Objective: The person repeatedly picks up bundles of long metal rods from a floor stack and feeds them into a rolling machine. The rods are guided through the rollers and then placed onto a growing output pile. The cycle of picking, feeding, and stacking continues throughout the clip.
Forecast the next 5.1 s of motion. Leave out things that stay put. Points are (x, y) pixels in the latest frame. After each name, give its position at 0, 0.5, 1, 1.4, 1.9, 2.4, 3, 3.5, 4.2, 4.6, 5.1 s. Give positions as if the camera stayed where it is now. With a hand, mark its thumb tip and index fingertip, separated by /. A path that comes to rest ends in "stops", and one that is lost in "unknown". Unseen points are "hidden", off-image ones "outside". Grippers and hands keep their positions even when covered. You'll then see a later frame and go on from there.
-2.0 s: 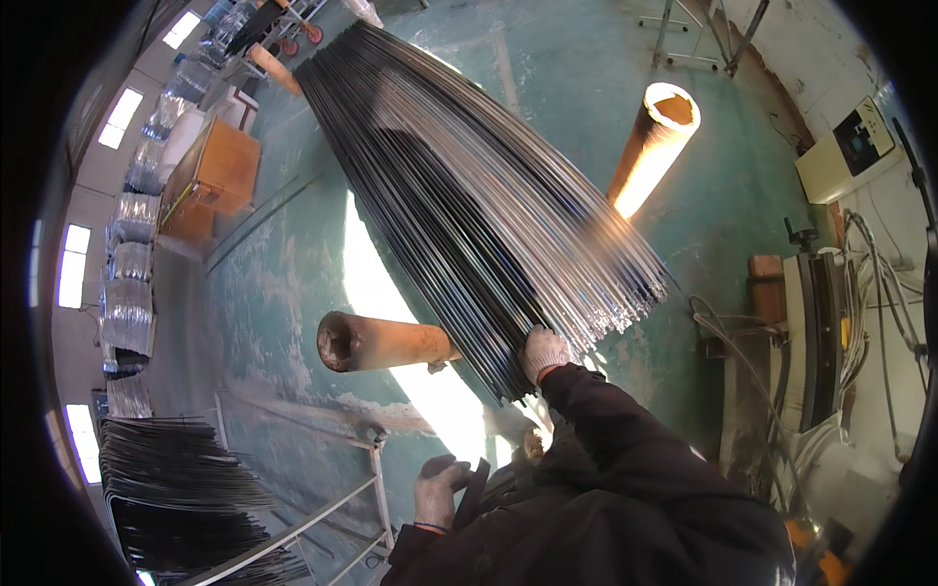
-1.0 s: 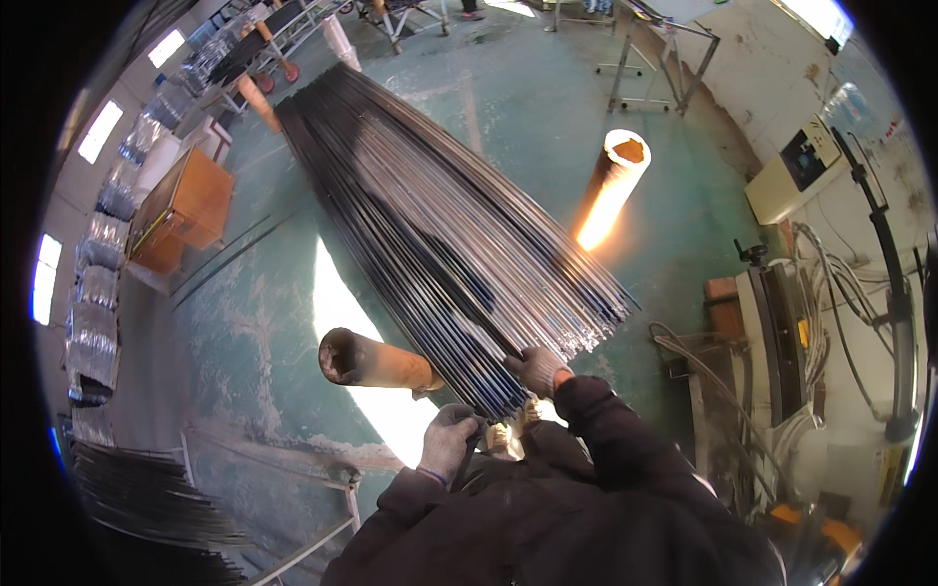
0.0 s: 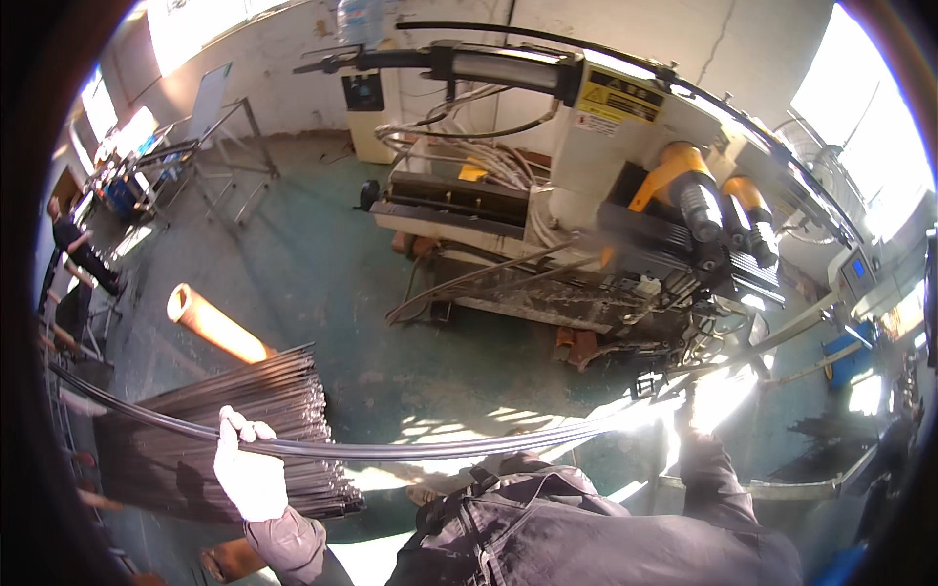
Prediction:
bundle of long metal rods: (425, 451) (540, 333) (617, 278) (620, 282) (654, 283) (644, 279) (643, 235) (586, 171) (625, 162) (666, 255) (666, 255)
left hand: (221, 417)/(228, 411) (383, 236)/(395, 225) (427, 187)/(437, 195) (486, 193)/(500, 197) (483, 177)/(496, 184) (474, 191)/(481, 194) (461, 180)/(473, 180) (315, 165)/(319, 163) (296, 170)/(313, 170) (407, 239)/(423, 234) (495, 268)/(495, 262)
right hand: (680, 410)/(681, 400) (714, 334)/(711, 329) (722, 281)/(720, 272) (710, 274)/(708, 274) (719, 261)/(705, 267) (690, 327)/(686, 329) (651, 380)/(643, 389) (598, 404)/(595, 412) (588, 383)/(588, 393) (609, 380)/(607, 391) (636, 362)/(639, 359)

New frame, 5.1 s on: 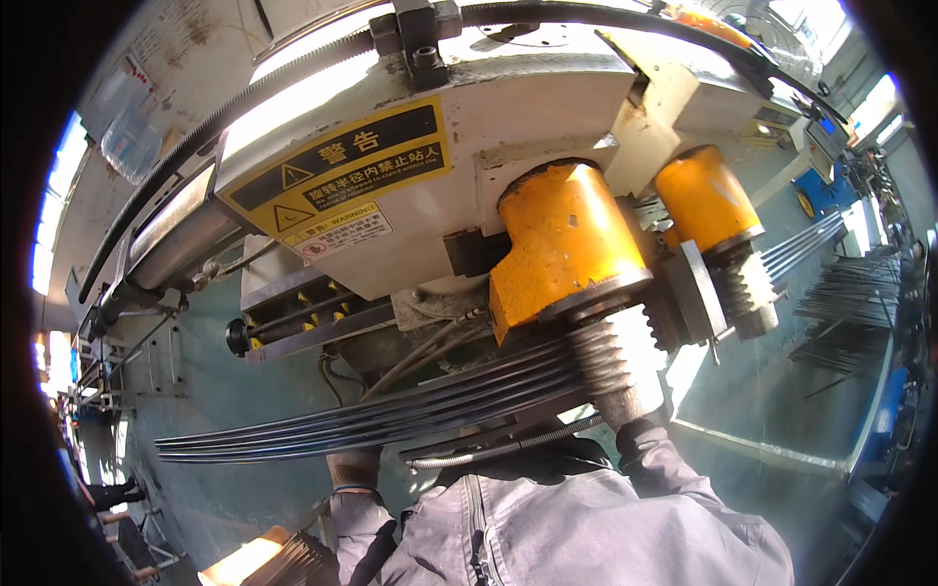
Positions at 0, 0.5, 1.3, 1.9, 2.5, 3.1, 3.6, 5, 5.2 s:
bundle of long metal rods: (572, 369) (649, 336) (704, 351) (673, 347) (650, 326) (648, 323) (649, 323) (661, 343) (657, 354)
left hand: (375, 432)/(372, 419) (344, 423)/(353, 409) (176, 414)/(180, 379) unknown
right hand: (593, 396)/(597, 385) (679, 365)/(674, 351) (696, 303)/(675, 309) (682, 287)/(677, 271) (680, 291)/(674, 275) (678, 291)/(672, 274) (674, 297)/(674, 268) (652, 297)/(642, 280) (660, 304)/(648, 283)

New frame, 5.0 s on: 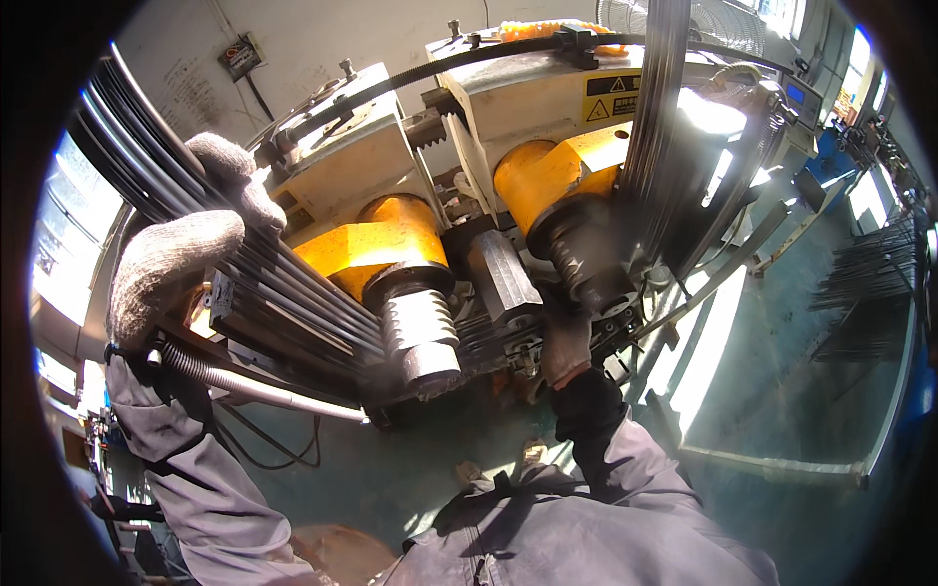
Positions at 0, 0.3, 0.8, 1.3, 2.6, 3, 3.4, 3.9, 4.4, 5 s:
bundle of long metal rods: (491, 330) (492, 341) (575, 403) (814, 529) hidden hidden hidden hidden hidden hidden
left hand: (207, 289)/(221, 223) (227, 233)/(243, 184) (160, 359)/(153, 274) (507, 533)/(526, 526) outside outside outside outside outside outside
right hand: (540, 301)/(530, 286) (542, 305)/(528, 287) (568, 350)/(568, 336) (833, 502)/(833, 498) (579, 540)/(576, 524) outside outside (341, 574)/(320, 570) outside/(337, 580) outside

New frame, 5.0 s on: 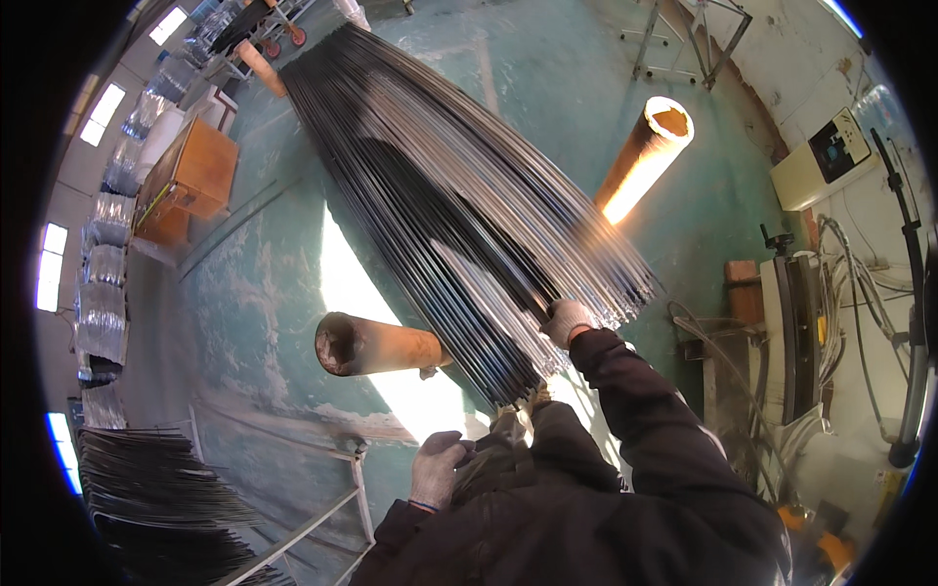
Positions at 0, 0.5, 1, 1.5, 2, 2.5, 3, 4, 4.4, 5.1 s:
bundle of long metal rods: (454, 220) (454, 223) (509, 332) (552, 390) (710, 471) (756, 520) (759, 521) (754, 552) (746, 526) (819, 526)
left hand: (458, 449)/(457, 437) (467, 433)/(468, 421) (508, 326)/(523, 334) (611, 393)/(615, 397) (833, 480)/(833, 472) (860, 365)/(857, 373) (843, 411)/(836, 417) (847, 409)/(844, 411) (828, 476)/(831, 471) (840, 232)/(840, 233)
right hand: (542, 327)/(552, 319) (537, 321)/(545, 328) (638, 553)/(651, 554) (679, 577)/(681, 575) outside outside outside outside outside (673, 544)/(671, 545)

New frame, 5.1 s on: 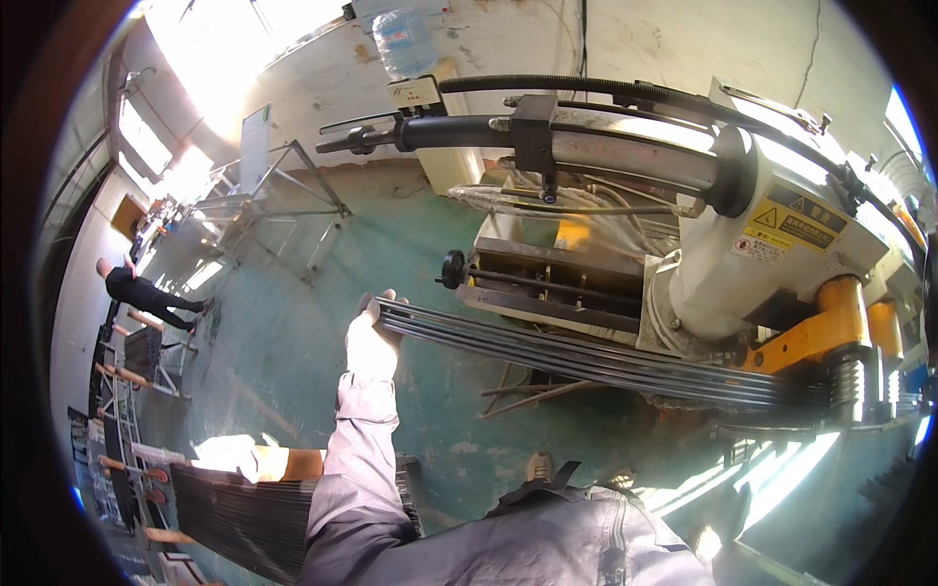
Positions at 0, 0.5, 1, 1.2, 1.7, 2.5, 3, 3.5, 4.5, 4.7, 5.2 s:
bundle of long metal rods: (747, 388) (793, 397) (761, 447) (761, 447) (809, 405) (817, 384) (776, 363) (827, 391) (821, 383) stops
left hand: (371, 301)/(379, 294) (352, 300)/(371, 289) (546, 400)/(546, 391) (602, 425)/(600, 417) (636, 387)/(651, 382) (656, 342)/(663, 336) unknown
right hand: (689, 508)/(688, 511) (711, 497)/(705, 501) (745, 482)/(741, 487) (750, 488)/(747, 493) (780, 467)/(772, 467) (846, 400)/(843, 389) (850, 379)/(849, 369) (862, 376)/(859, 364) (856, 374)/(857, 361) stops

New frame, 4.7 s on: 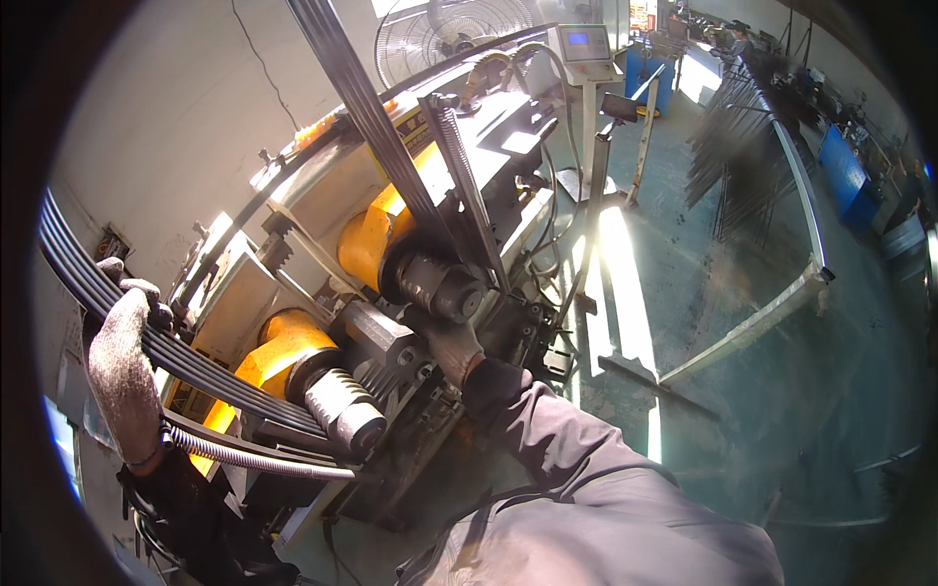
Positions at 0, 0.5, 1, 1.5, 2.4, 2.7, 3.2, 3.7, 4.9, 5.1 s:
bundle of long metal rods: (399, 363) (406, 365) (414, 381) (412, 395) (459, 390) (689, 385) (801, 251) hidden hidden hidden
left hand: (132, 311)/(142, 295) (112, 307)/(126, 278) (136, 342)/(131, 308) (134, 348)/(133, 325) (120, 474)/(103, 434) outside (627, 472)/(628, 464) (671, 496)/(659, 494) outside outside
right hand: (412, 315)/(407, 306) (415, 319)/(407, 310) (425, 333)/(418, 324) (428, 338)/(415, 333) (468, 350)/(460, 345) (700, 347)/(698, 346) (826, 242)/(828, 237) (762, 260)/(762, 243) outside outside

